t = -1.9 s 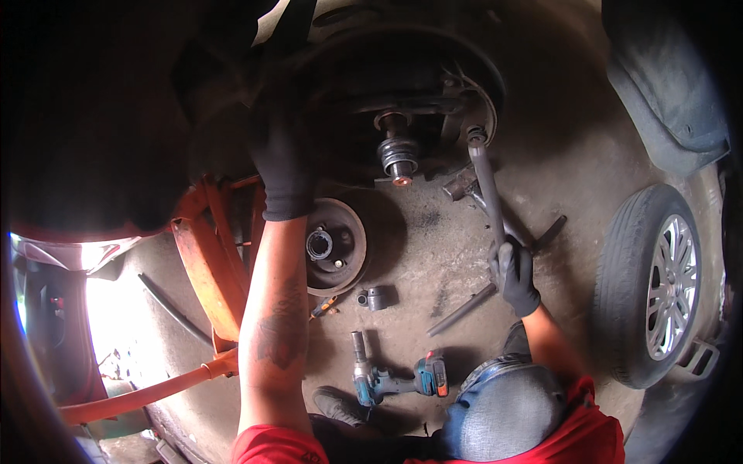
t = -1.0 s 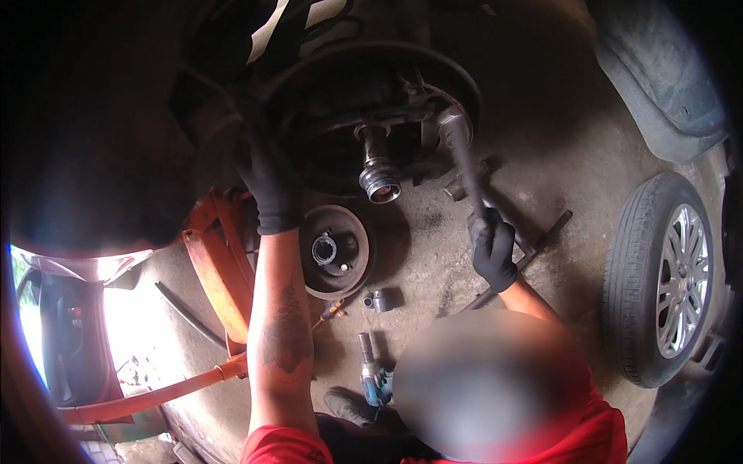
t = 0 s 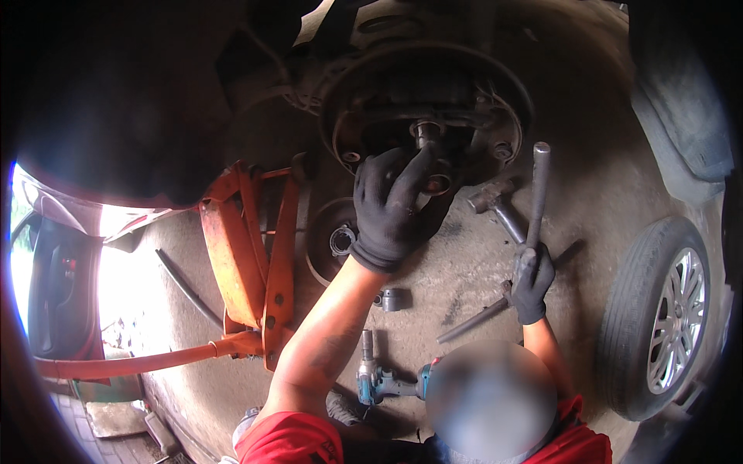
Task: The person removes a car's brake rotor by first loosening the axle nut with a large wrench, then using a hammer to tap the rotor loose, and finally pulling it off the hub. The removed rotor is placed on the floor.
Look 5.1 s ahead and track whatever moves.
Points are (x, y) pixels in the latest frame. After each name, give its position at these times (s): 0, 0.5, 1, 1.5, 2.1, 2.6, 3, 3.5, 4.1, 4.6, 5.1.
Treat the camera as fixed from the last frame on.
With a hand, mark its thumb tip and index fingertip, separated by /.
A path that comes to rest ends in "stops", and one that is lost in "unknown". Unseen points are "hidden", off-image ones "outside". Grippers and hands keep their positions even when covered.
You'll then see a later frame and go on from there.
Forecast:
long steel wrench bar: (536, 215) (561, 215) (569, 231) (547, 234) (551, 229) (552, 231) (550, 243) (561, 247) (529, 282) stops
round brake drum: (337, 241) (337, 241) (337, 241) (337, 241) (337, 241) (337, 241) (337, 241) (337, 241) (337, 241) (319, 256) (323, 251)
steel bearing race: (437, 186) (437, 263) stops
left hand: (443, 188)/(430, 150) (391, 169)/(346, 121) (332, 139)/(326, 111) (363, 132)/(352, 101) (368, 148)/(360, 114) (365, 150)/(356, 105) (316, 163)/(323, 142) (313, 161)/(320, 141) (314, 161)/(321, 149) (317, 234)/(311, 235) (329, 251)/(345, 259)
right hand: (528, 252)/(518, 253) (546, 248)/(533, 250) (583, 254)/(573, 251) (567, 252)/(558, 251) (567, 254)/(558, 253) (564, 256)/(556, 256) (570, 255)/(561, 256) (577, 253)/(576, 248) (575, 231)/(583, 217) (432, 273)/(430, 249) (417, 258)/(424, 240)

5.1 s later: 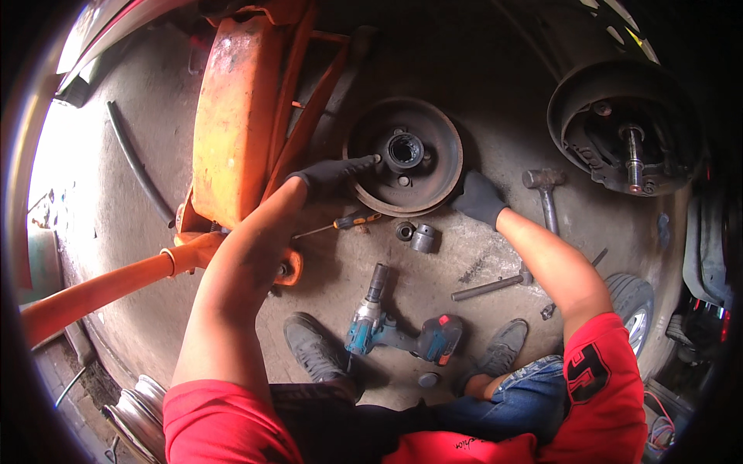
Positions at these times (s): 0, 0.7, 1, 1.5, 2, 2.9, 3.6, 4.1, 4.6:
round brake drum: (403, 155) (408, 154) (426, 140) (431, 131) (430, 119) (410, 133) (412, 134) (404, 135) (488, 213)
left hand: (373, 154)/(383, 169) (381, 186)/(372, 171) (392, 125)/(389, 147) (398, 93)/(389, 108) (428, 70)/(411, 89) (364, 130)/(354, 129) (385, 127)/(377, 144) (386, 136)/(384, 152) (397, 236)/(393, 210)
right hand: (450, 199)/(459, 183) (455, 219)/(460, 196) (446, 215)/(445, 199) (388, 217)/(380, 206) (429, 209)/(412, 197) (467, 221)/(455, 209) (436, 161)/(446, 141) (439, 153)/(440, 156) (522, 200)/(523, 178)

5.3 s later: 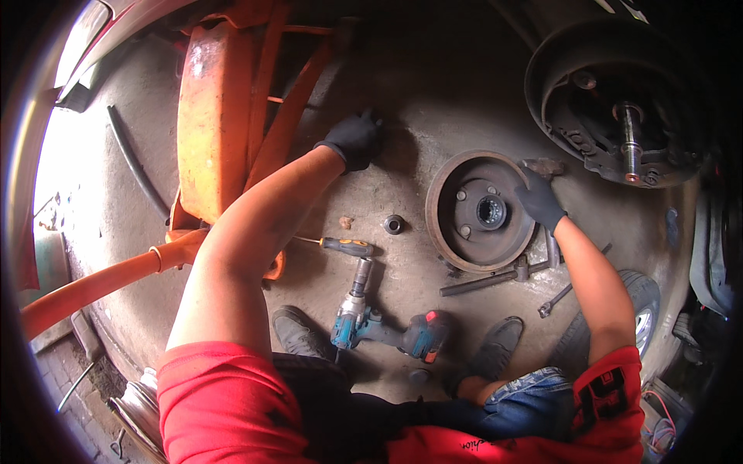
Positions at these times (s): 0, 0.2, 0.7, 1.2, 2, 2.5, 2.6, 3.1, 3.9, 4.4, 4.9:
round brake drum: (483, 211) (481, 211) (477, 208) (480, 210) (481, 212) (477, 195) (474, 192) (473, 174) stops
steel bearing race: hidden hidden hidden hidden hidden hidden hidden (366, 180) (377, 167) (430, 188) (450, 196)
steel bearing race: (412, 195) (412, 195) (412, 195) (412, 195) (412, 195) (412, 195) (412, 195) (412, 195) (398, 202) (485, 226) (488, 221)
left hand: (374, 140)/(381, 127) (379, 145)/(382, 138) (370, 157)/(375, 145) (375, 157)/(392, 130) (376, 151)/(393, 137) (388, 162)/(386, 152) (387, 167)/(388, 155) (366, 190)/(377, 164) (377, 175)/(374, 161) (429, 201)/(436, 179) (410, 174)/(413, 149)
right hand: (517, 188)/(522, 166) (516, 187)/(520, 165) (511, 180)/(509, 169) (513, 185)/(512, 182) (505, 176)/(509, 174) (449, 163)/(453, 132) (443, 159)/(447, 127) (411, 189)/(402, 161) (395, 224)/(395, 217) (478, 235)/(476, 223) (500, 229)/(506, 221)

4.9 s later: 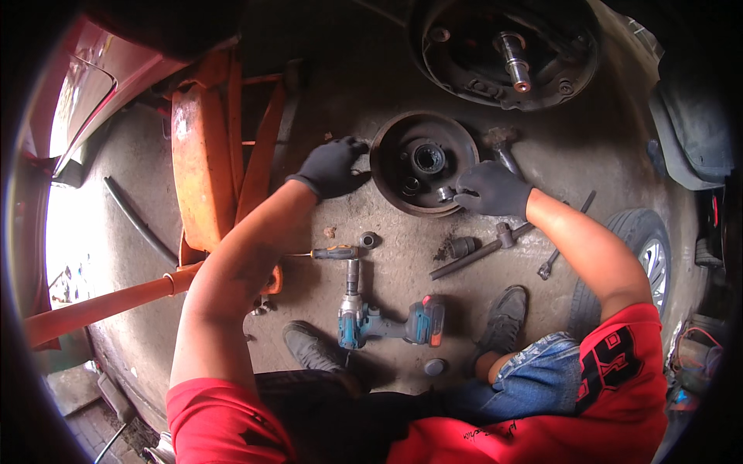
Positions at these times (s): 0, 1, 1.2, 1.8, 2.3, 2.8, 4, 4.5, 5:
steel bearing race: (446, 194) (432, 188) (428, 188) (439, 180) stops
left hand: (369, 175)/(367, 154) (293, 198)/(298, 198) (293, 199)/(294, 200) (299, 200)/(293, 197) (293, 203)/(299, 200) (307, 205)/(304, 202) (363, 178)/(355, 158) (415, 187)/(401, 170) (396, 176)/(387, 153)
right hand: (463, 200)/(468, 192) (484, 189)/(492, 184) (440, 189)/(451, 186) (453, 183)/(461, 182) (491, 195)/(498, 191) (478, 184)/(485, 177) (467, 178)/(469, 172) (447, 186)/(451, 180) (452, 192)/(457, 178)

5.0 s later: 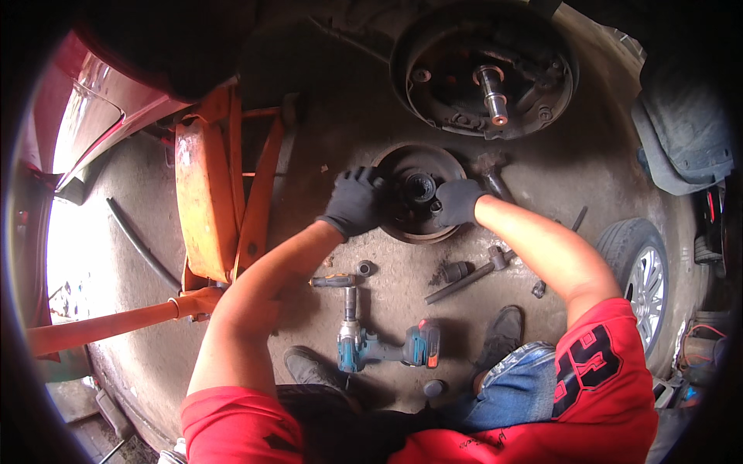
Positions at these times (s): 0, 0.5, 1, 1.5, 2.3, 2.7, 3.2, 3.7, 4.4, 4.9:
left hand: (389, 206)/(380, 184) (294, 222)/(295, 216) (314, 215)/(312, 213) (315, 219)/(309, 216) (311, 221)/(302, 215) (270, 277)/(267, 269) outside unknown
right hand: (443, 220)/(448, 205) (455, 185)/(460, 174) (455, 185)/(463, 172) (434, 218)/(447, 207) (444, 195)/(451, 184) (515, 217)/(517, 215) outside unknown

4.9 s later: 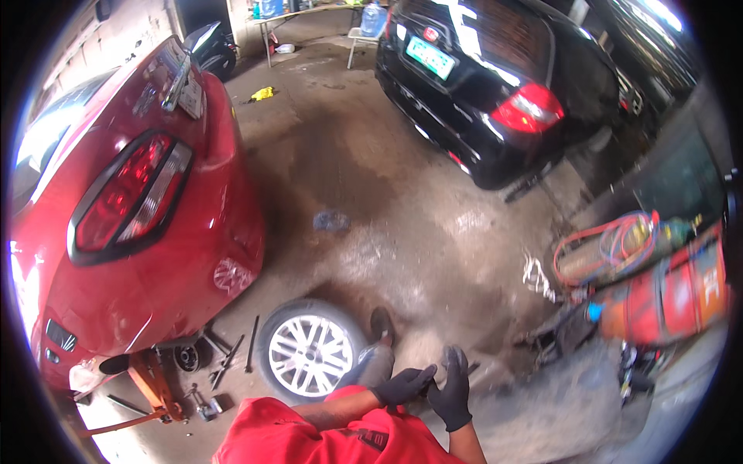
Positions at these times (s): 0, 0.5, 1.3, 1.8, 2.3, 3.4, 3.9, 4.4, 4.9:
left hand: (435, 364)/(428, 391) (412, 182)/(415, 208) (330, 66)/(339, 73) (325, 44)/(327, 52) (292, 74)/(291, 79) (246, 35)/(249, 38) (252, 34)/(255, 37) (256, 35)/(259, 37) (259, 35)/(262, 38)
right hand: (427, 372)/(452, 344) (438, 197)/(425, 181) (348, 67)/(339, 65) (332, 45)/(327, 47) (317, 25)/(310, 27) (265, 27)/(264, 23) (261, 32)/(263, 30) (260, 33)/(263, 29) (261, 29)/(255, 35)

